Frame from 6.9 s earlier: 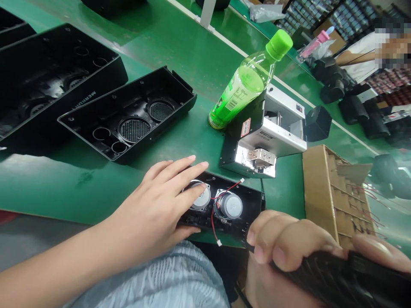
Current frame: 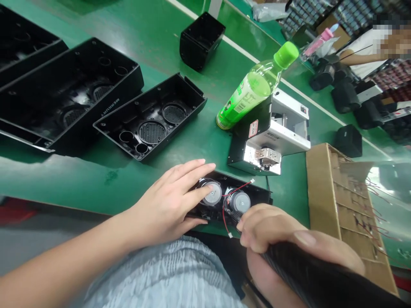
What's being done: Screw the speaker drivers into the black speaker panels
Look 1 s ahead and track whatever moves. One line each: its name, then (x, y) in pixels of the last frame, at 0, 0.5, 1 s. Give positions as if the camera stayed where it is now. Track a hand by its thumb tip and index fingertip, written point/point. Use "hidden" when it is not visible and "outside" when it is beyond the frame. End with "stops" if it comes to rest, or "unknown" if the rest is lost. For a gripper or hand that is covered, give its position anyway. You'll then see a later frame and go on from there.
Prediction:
black speaker panel with two drivers: (226, 200) (224, 199) (256, 190)
empty black speaker panel: (202, 41) (202, 41) (213, 41)
left hand: (204, 215)/(212, 191) (196, 206)/(209, 187) (220, 54)/(217, 38)

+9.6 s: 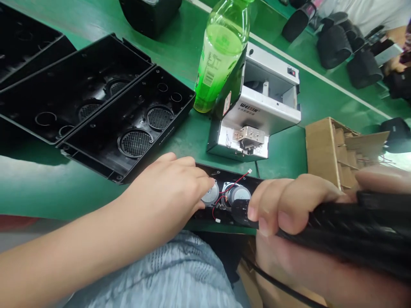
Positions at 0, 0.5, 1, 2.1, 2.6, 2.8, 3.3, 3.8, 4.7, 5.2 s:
black electric screwdriver: (340, 227) (347, 247) hidden (305, 307) hidden hidden hidden hidden hidden hidden
black speaker panel with two drivers: (223, 197) (222, 198) (221, 201) (223, 202) (223, 201) (220, 201) (234, 197) (233, 198) (229, 200) (237, 199)
left hand: (199, 203)/(202, 198) (199, 204)/(203, 198) (203, 206)/(206, 207) (205, 197)/(210, 196) (207, 200)/(209, 197) (195, 202)/(203, 180) (213, 217)/(206, 163) (208, 216)/(205, 166) (207, 215)/(205, 168) (215, 175)/(209, 185)

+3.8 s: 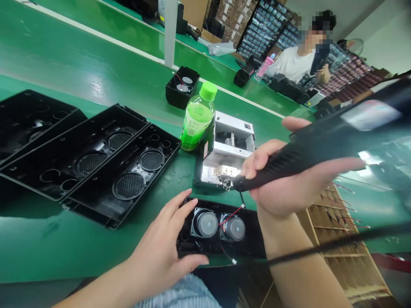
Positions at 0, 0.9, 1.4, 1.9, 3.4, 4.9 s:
black electric screwdriver: (328, 141) (367, 194) (393, 229) outside outside (269, 207)
left hand: (200, 251)/(194, 202) (199, 250)/(194, 205) (203, 210)/(199, 220) (232, 140)/(235, 138) (221, 213)/(224, 189) (197, 265)/(191, 198)

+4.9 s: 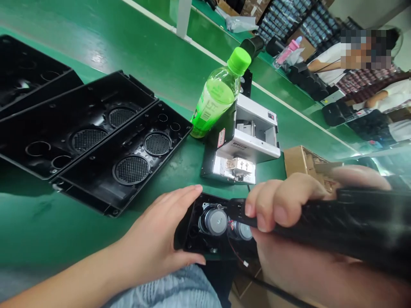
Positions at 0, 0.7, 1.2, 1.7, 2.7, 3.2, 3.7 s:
black electric screwdriver: (340, 222) (294, 202) (296, 237) (332, 240) (410, 153) (359, 239) outside

